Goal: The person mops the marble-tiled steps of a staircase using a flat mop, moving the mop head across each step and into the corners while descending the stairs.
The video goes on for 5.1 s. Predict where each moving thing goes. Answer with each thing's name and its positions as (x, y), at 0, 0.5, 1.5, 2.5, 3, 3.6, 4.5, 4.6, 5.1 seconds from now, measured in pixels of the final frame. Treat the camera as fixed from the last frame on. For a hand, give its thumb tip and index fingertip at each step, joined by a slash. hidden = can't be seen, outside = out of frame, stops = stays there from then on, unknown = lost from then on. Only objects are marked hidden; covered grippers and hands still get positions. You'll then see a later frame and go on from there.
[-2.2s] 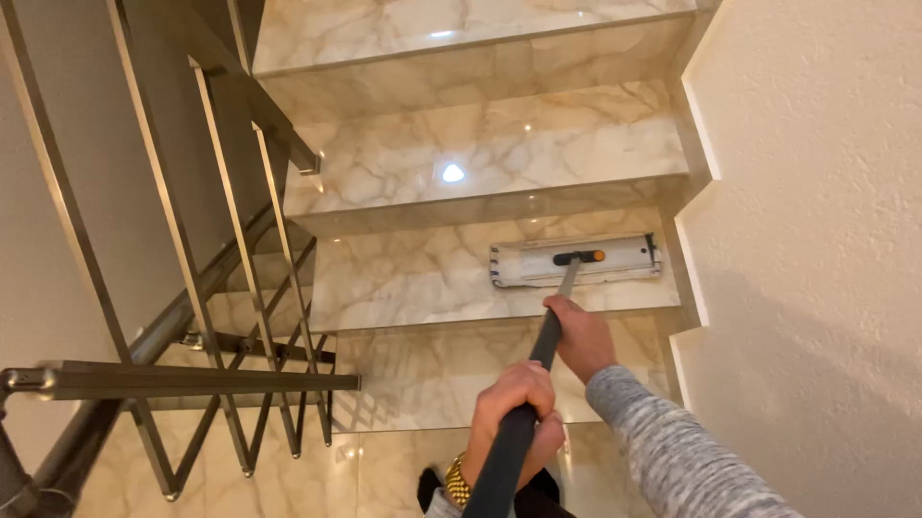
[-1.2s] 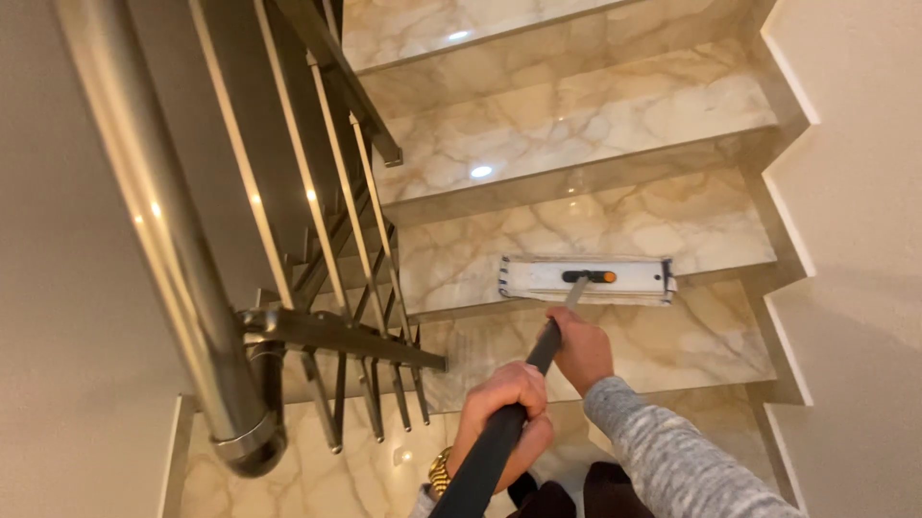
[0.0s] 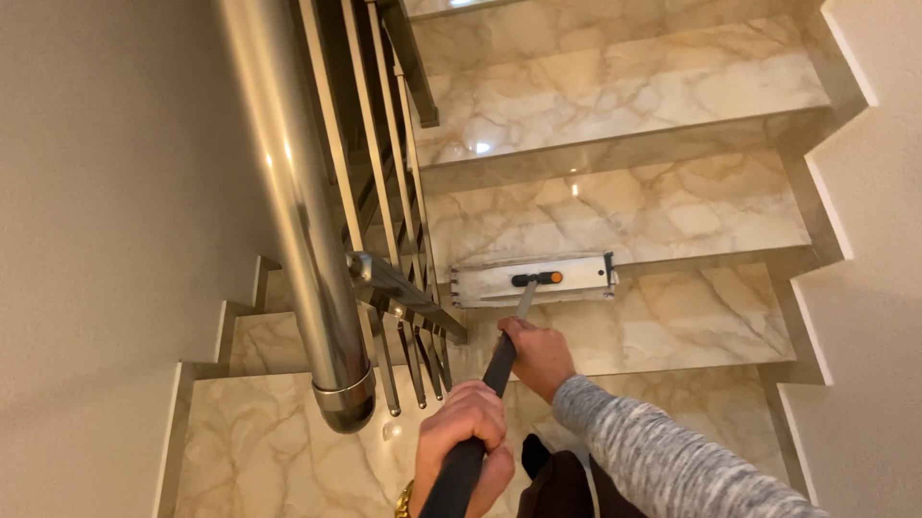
flat mop with grey and orange handle: (506, 345) (540, 359) (534, 348) (481, 359) (533, 350) (659, 337) (772, 314) (776, 317) (766, 346)
left hand: (516, 437)/(487, 454) (544, 457)/(525, 469) (543, 409)/(525, 419) (487, 415)/(465, 429) (553, 400)/(537, 418) (722, 381)/(703, 393) outside outside outside/(860, 499)
right hand: (503, 341)/(501, 328) (531, 362)/(535, 344) (526, 359)/(527, 350) (475, 367)/(473, 356) (517, 362)/(514, 351) (625, 352)/(619, 339) (686, 333)/(691, 317) (682, 333)/(691, 315) (671, 333)/(687, 313)

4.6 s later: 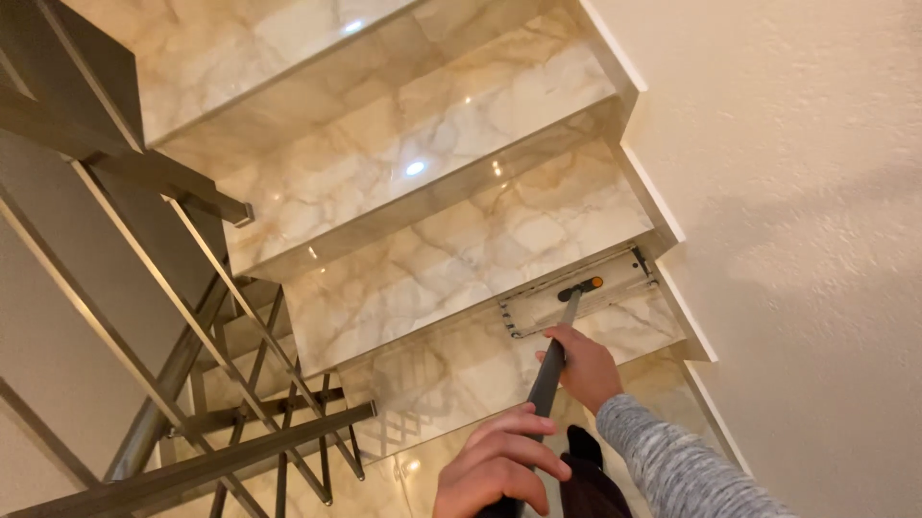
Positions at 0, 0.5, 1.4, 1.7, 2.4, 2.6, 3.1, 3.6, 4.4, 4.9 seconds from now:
flat mop with grey and orange handle: (556, 354) (500, 422) (494, 487) outside outside outside (507, 496) (498, 460) outside outside
left hand: (515, 502)/(547, 514) outside outside outside outside outside outside outside outside outside
right hand: (539, 355)/(546, 333) (497, 379)/(506, 354) (517, 420)/(510, 398) (533, 441)/(524, 424) (541, 449)/(545, 442) (538, 441)/(541, 431) (509, 416)/(510, 405) (487, 395)/(502, 366) (522, 438)/(507, 417) (514, 458)/(505, 446)

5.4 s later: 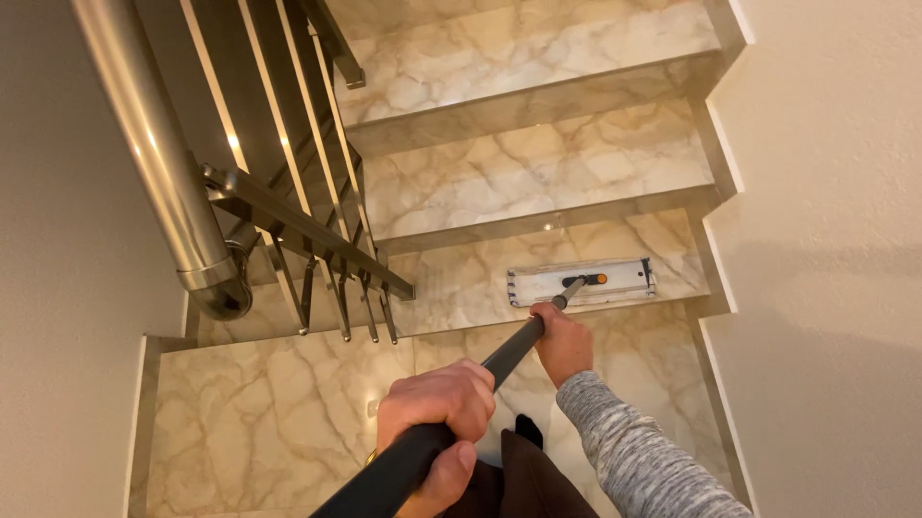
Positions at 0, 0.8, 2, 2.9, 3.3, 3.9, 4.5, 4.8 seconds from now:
flat mop with grey and orange handle: (532, 329) (476, 307) (312, 406) (441, 345) (524, 297) (600, 253) (603, 294) (587, 331)
left hand: (474, 447)/(465, 450) (394, 424)/(389, 435) outside (287, 473)/(302, 478) (465, 367)/(454, 391) (611, 285)/(576, 312) (575, 328)/(544, 342) (524, 365)/(500, 366)
right hand: (535, 321)/(533, 311) (487, 299)/(490, 291) (375, 388)/(371, 373) (465, 343)/(462, 328) (525, 306)/(519, 292) (575, 273)/(574, 258) (580, 302)/(583, 288) (574, 333)/(575, 321)

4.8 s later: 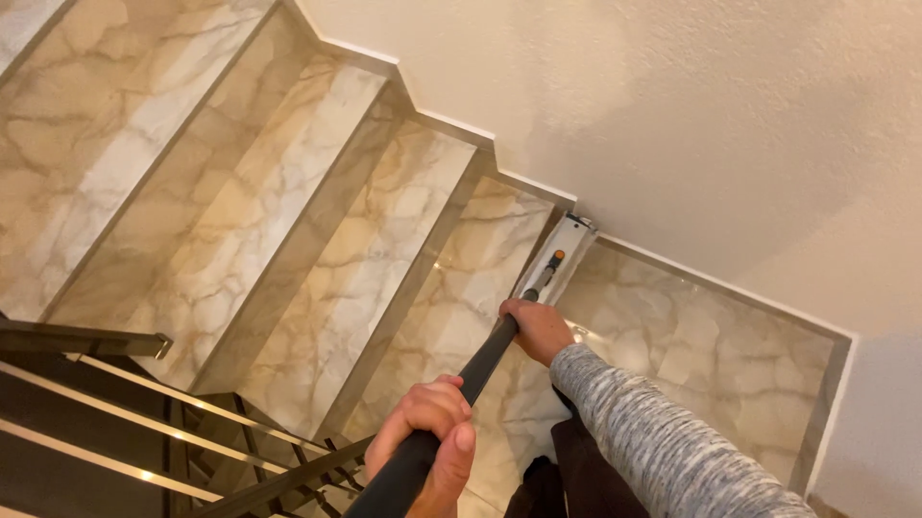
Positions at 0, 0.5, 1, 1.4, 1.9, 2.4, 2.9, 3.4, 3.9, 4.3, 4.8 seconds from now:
flat mop with grey and orange handle: (507, 327) (527, 334) (533, 302) (531, 295) (530, 303) (534, 324) (654, 435) (678, 443) (669, 424) (687, 436) (775, 498)
left hand: (464, 427)/(457, 443) (516, 411)/(502, 431) (541, 346)/(528, 366) (537, 320)/(524, 337) (533, 310)/(519, 322) (570, 322)/(559, 325) (638, 394)/(638, 369) (657, 431)/(661, 408) (639, 409)/(644, 392) (639, 407)/(652, 404) (711, 453)/(725, 444)
right hand: (514, 328)/(505, 321) (528, 339)/(521, 337) (534, 321)/(520, 317) (531, 324)/(518, 294) (571, 301)/(556, 277) (571, 402)/(569, 328) (650, 495)/(662, 468) outside outside outside outside

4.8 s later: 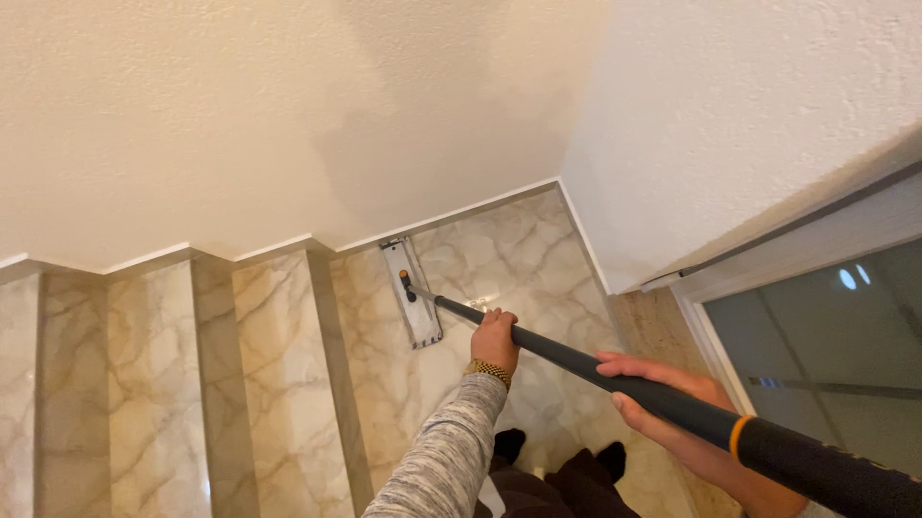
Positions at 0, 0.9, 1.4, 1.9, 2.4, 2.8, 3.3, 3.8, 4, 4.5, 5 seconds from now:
flat mop with grey and orange handle: (520, 337) (675, 330) (713, 322) (717, 319) (646, 347) (572, 360) (479, 379) (430, 403) (419, 421) (432, 449) outside
left hand: (513, 334)/(515, 321) (643, 321)/(650, 312) (678, 314)/(689, 307) (678, 310)/(683, 309) (618, 332)/(623, 334) (559, 341)/(563, 343) (482, 360)/(484, 358) (448, 382)/(443, 371) (415, 404)/(427, 361) outside outside
right hand: (616, 399)/(598, 375) (838, 430)/(810, 398) (874, 431)/(853, 392) (852, 402)/(846, 374) (754, 432)/(735, 397) (643, 442)/(626, 427) (516, 453)/(506, 446) (441, 489)/(437, 482) (414, 516)/(421, 493) (423, 479)/(424, 449) (431, 512)/(441, 443)

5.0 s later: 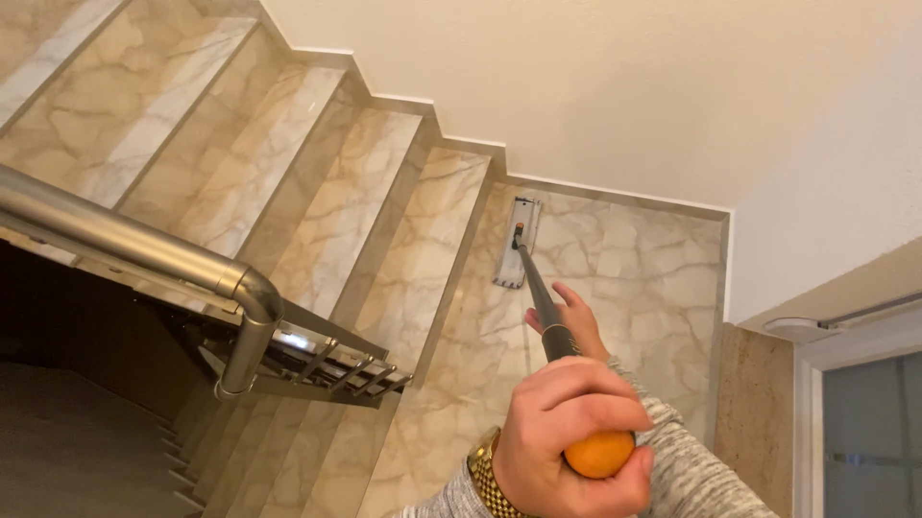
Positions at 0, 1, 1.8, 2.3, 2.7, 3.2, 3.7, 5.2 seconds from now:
flat mop with grey and orange handle: (549, 317) (471, 377) (605, 404) (677, 408) (659, 395) (613, 390) (521, 374) (575, 384)
left hand: (648, 448)/(643, 424) (350, 513)/outside outside outside (679, 460)/(646, 423) (599, 446)/(614, 420) (477, 430)/(489, 401) (570, 460)/(559, 438)
right hand: (532, 313)/(556, 287) (498, 325)/(497, 331) (614, 348)/(617, 350) (670, 348)/(662, 355) (655, 342)/(647, 349) (622, 349)/(626, 355) (542, 331)/(549, 338) (580, 336)/(585, 346)

